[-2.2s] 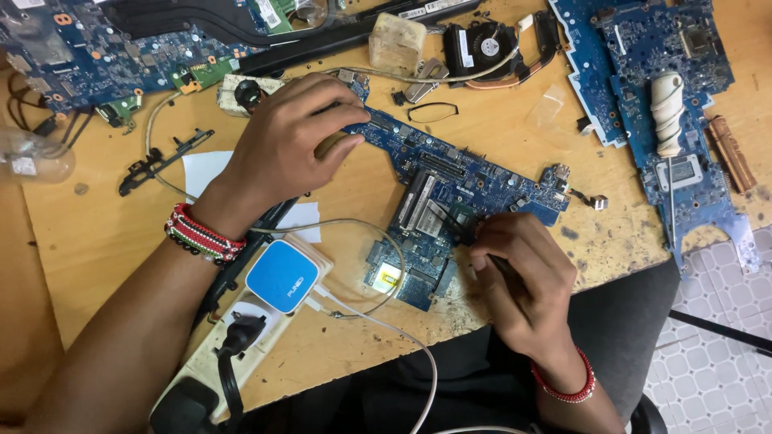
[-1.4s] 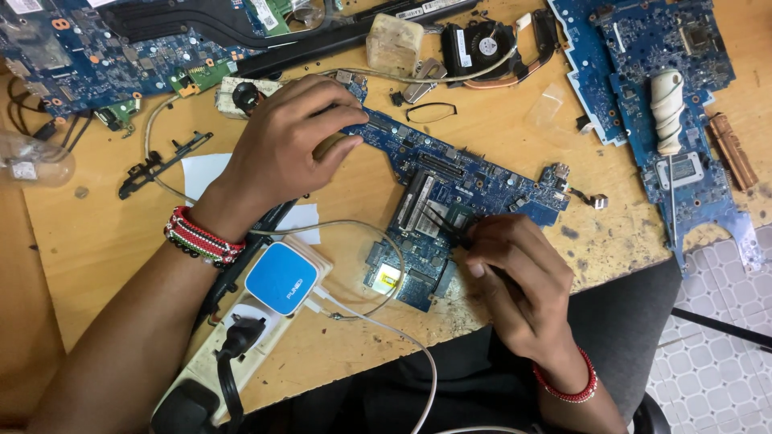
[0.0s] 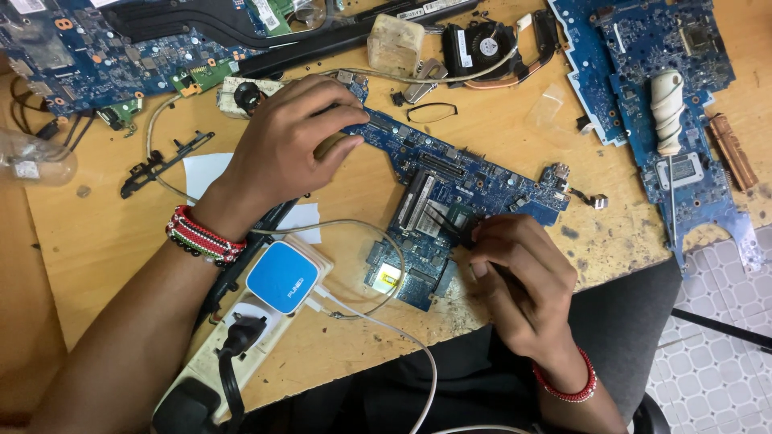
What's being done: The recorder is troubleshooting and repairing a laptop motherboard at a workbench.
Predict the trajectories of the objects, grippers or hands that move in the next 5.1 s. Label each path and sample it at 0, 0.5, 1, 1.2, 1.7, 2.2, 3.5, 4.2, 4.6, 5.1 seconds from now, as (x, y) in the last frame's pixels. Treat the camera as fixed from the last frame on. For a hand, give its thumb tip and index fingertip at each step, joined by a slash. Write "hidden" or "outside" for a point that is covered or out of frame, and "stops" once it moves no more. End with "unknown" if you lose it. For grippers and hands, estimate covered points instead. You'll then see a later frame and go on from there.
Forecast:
black tweezers: (461, 236) (459, 237) (457, 237) (460, 237) (459, 238) (463, 238) (514, 251) (511, 256) (511, 258) (476, 247)
left hand: (362, 134)/(365, 120) (361, 134)/(366, 118) (362, 133)/(366, 119) (363, 134)/(365, 119) (363, 133)/(367, 119) (366, 133)/(373, 112) (373, 131)/(384, 107) (378, 136)/(387, 111) (378, 133)/(387, 112) (368, 133)/(376, 110)
right hand: (480, 258)/(471, 262) (475, 261)/(469, 260) (477, 261)/(467, 260) (480, 260)/(470, 263) (478, 261)/(467, 262) (484, 259)/(472, 262) (530, 274)/(510, 274) (526, 277)/(509, 281) (531, 280)/(510, 282) (507, 278)/(479, 274)

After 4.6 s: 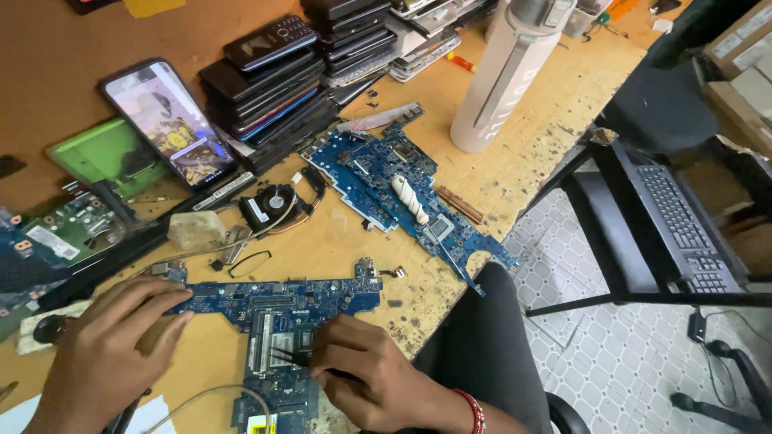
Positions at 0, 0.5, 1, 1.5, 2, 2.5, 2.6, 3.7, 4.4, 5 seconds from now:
black tweezers: (300, 359) (273, 366) (252, 372) (257, 370) (257, 374) (251, 372) (250, 373) (255, 371) (258, 356) (261, 342)
left hand: (185, 314)/(187, 294) (174, 318)/(175, 297) (158, 317)/(160, 301) (155, 319)/(155, 302) (152, 320)/(152, 305) (154, 321)/(153, 304) (155, 321)/(153, 304) (154, 322)/(152, 304) (105, 351)/(109, 332) (105, 323)/(104, 304)
right hand: (319, 368)/(313, 378) (301, 377)/(289, 386) (275, 380)/(271, 386) (274, 380)/(274, 384) (273, 383)/(274, 390) (270, 383)/(267, 387) (273, 381)/(269, 388) (274, 382)/(276, 386) (271, 389)/(254, 395) (280, 347)/(268, 361)

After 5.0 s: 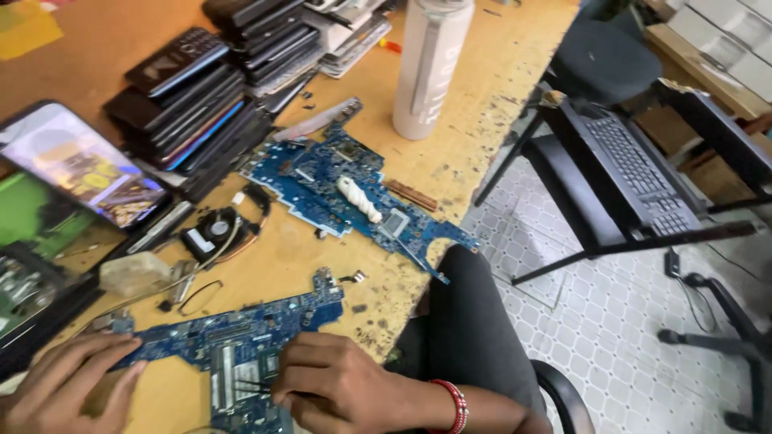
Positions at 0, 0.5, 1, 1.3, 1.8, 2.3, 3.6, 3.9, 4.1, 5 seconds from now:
black tweezers: (265, 387) (299, 367) (282, 371) (278, 376) (273, 374) (268, 373) (270, 370) stops
left hand: (138, 359)/(136, 341) (199, 320)/(199, 305) (193, 323)/(191, 307) (191, 324)/(189, 306) (189, 324)/(186, 308) stops
right hand: (281, 394)/(274, 404) (319, 379)/(310, 385) (303, 382)/(298, 391) (294, 386)/(294, 391) (291, 383)/(291, 386) (288, 385)/(287, 386) (290, 383)/(292, 384) stops

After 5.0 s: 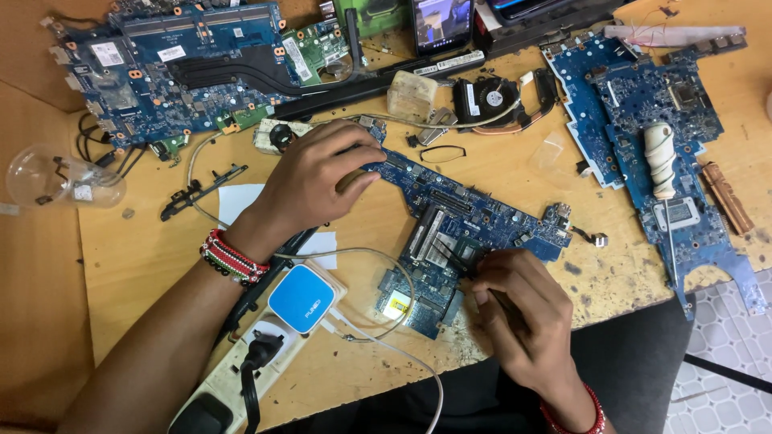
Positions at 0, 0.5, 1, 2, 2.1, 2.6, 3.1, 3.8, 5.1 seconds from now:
black tweezers: (463, 268) (467, 265) (487, 272) (450, 271) stops
right hand: (484, 290)/(474, 289) (486, 288)/(476, 289) (500, 281)/(496, 271) (473, 292)/(457, 290) stops

